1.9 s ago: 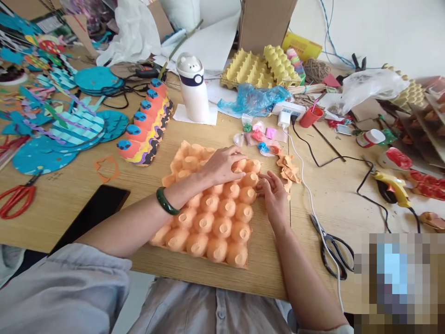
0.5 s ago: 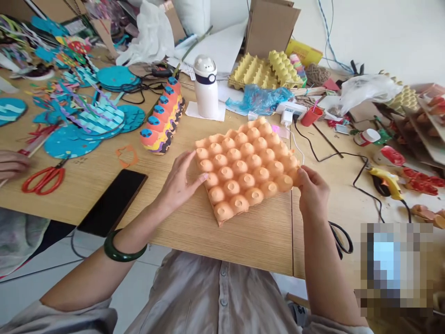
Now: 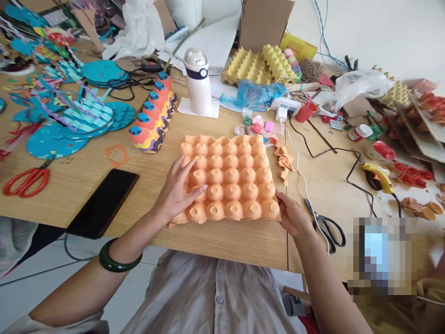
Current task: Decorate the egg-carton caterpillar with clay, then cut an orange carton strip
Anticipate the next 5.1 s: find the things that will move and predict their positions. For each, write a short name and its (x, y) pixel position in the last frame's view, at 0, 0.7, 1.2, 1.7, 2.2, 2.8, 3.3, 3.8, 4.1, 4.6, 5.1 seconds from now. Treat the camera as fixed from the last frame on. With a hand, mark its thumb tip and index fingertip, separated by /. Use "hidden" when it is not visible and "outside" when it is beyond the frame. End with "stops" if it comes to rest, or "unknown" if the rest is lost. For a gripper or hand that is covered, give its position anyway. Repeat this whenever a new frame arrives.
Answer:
orange egg carton tray: (225, 179) (218, 178) (217, 176) (223, 172) (228, 165) (221, 156) (221, 158) (239, 163) (229, 178) (221, 182) (222, 184)
left hand: (207, 186)/(198, 160) (253, 222)/(262, 200) (251, 213)/(260, 206) (254, 210)/(264, 200) (255, 203)/(265, 192) (250, 188)/(256, 176) (260, 183)/(263, 173) (240, 177)/(246, 162) (233, 165)/(235, 145) (235, 166)/(232, 151) (264, 153)/(265, 138)
right hand: (274, 189)/(273, 195) (268, 201)/(263, 198) (271, 213)/(264, 224) (275, 215)/(267, 220) (280, 212)/(272, 216) (290, 187)/(285, 181) (274, 181)/(266, 186) (284, 167)/(278, 159) (281, 151)/(269, 152) (257, 163)/(263, 157) (261, 164)/(267, 155)

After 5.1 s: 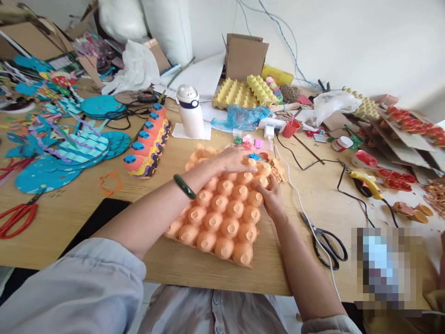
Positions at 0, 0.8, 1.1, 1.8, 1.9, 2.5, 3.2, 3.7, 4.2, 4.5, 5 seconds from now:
orange egg carton tray: (217, 203) (221, 213) (219, 215) (221, 220) (222, 220) (221, 223) (224, 218) (220, 214) (217, 216) (216, 217) (216, 208)
left hand: (255, 170)/(255, 155) (260, 177)/(252, 174) (258, 178)/(250, 175) (255, 178)/(248, 177) (255, 177)/(248, 177) (256, 178)/(251, 181) (251, 188)/(249, 159) (246, 184)/(253, 159) (245, 184)/(252, 160) (245, 185)/(252, 161) (242, 182)/(250, 155)
right hand: (253, 180)/(259, 171) (261, 171)/(263, 170) (260, 173)/(261, 173) (257, 172)/(260, 176) (258, 173)/(260, 176) (258, 175)/(260, 178) (251, 179)/(252, 180) stops

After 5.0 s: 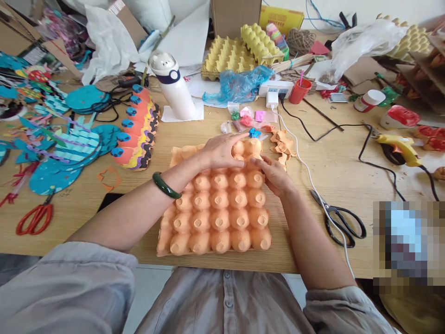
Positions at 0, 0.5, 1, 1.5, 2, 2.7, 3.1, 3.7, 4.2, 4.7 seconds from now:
orange egg carton tray: (216, 195) (219, 185) (218, 187) (218, 187) (217, 187) (221, 180) (217, 176) (217, 181) (217, 183) (223, 184)
left hand: (242, 164)/(248, 133) (249, 166)/(246, 130) (244, 171)/(247, 141) (243, 166)/(251, 144) (244, 165)/(250, 140) (245, 184)/(250, 162) (240, 177)/(241, 170) (244, 185)/(244, 176) (245, 185)/(245, 178) (252, 194)/(251, 176)

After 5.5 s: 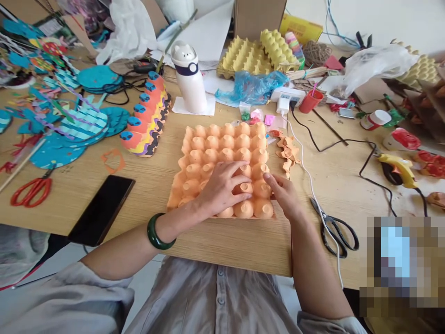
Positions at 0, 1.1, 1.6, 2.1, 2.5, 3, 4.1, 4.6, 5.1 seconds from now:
orange egg carton tray: (222, 171) (220, 171) (217, 168) (214, 166) (212, 167) (210, 167) (211, 176) (211, 185) (212, 188)
left hand: (249, 192)/(249, 185) (248, 191)/(250, 183) (244, 208)/(250, 187) (247, 210)/(242, 195) (243, 204)/(242, 196) (241, 206)/(241, 197) (234, 183)/(236, 173) (238, 189)/(238, 186) (241, 194)/(242, 189)
right hand: (259, 173)/(259, 180) (254, 185)/(253, 178) (249, 185)/(249, 174) (245, 201)/(250, 164) (248, 198)/(253, 157) (251, 202)/(253, 156) (242, 191)/(244, 182) (245, 181)/(250, 179) (246, 187)/(246, 182)

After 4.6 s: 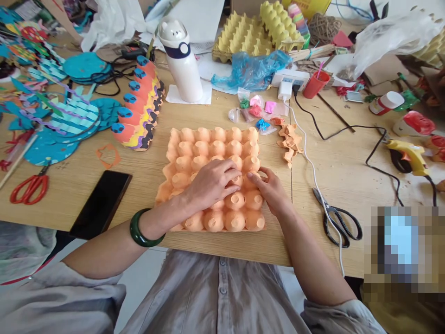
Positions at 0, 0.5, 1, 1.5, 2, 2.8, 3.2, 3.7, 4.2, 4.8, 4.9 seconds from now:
orange egg carton tray: (211, 178) (211, 181) (210, 187) (208, 190) (210, 197) (208, 196) (204, 195) (211, 197) (212, 199) (214, 208) (214, 210)
left hand: (238, 181)/(238, 179) (242, 187)/(242, 182) (240, 190)/(243, 183) (239, 198)/(238, 195) (241, 185)/(236, 176) (243, 185)/(239, 180) (243, 186)/(244, 182) (245, 166)/(247, 161) (250, 172)/(249, 167) (251, 170)/(253, 166) (251, 170)/(253, 166)
right hand: (245, 173)/(251, 171) (246, 179)/(246, 175) (249, 182)/(245, 177) (247, 177)/(248, 177) (246, 178)/(251, 174) (250, 182)/(251, 171) (249, 183)/(252, 170) (251, 178)/(255, 171) (254, 165)/(260, 164) (259, 167)/(262, 166) (259, 168)/(261, 165)

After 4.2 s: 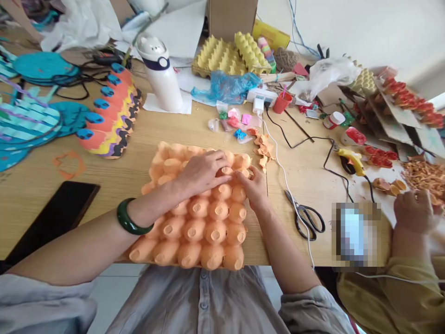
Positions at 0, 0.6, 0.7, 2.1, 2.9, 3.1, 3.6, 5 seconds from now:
orange egg carton tray: (192, 204) (194, 212) (194, 214) (189, 209) (192, 212) (189, 205) (195, 188) (218, 187)
left hand: (229, 175)/(228, 171) (229, 174)/(232, 170) (229, 173)/(231, 170) (236, 166)/(231, 159) (236, 161)/(234, 156) (233, 160)/(231, 153) (234, 147)/(232, 130) (249, 158)/(246, 119)
right hand: (233, 169)/(239, 168) (236, 171)/(240, 170) (237, 171)/(239, 169) (238, 161)/(241, 161) (244, 158)/(236, 160) (245, 154)/(235, 157) (228, 168)/(232, 167) (260, 152)/(243, 140)

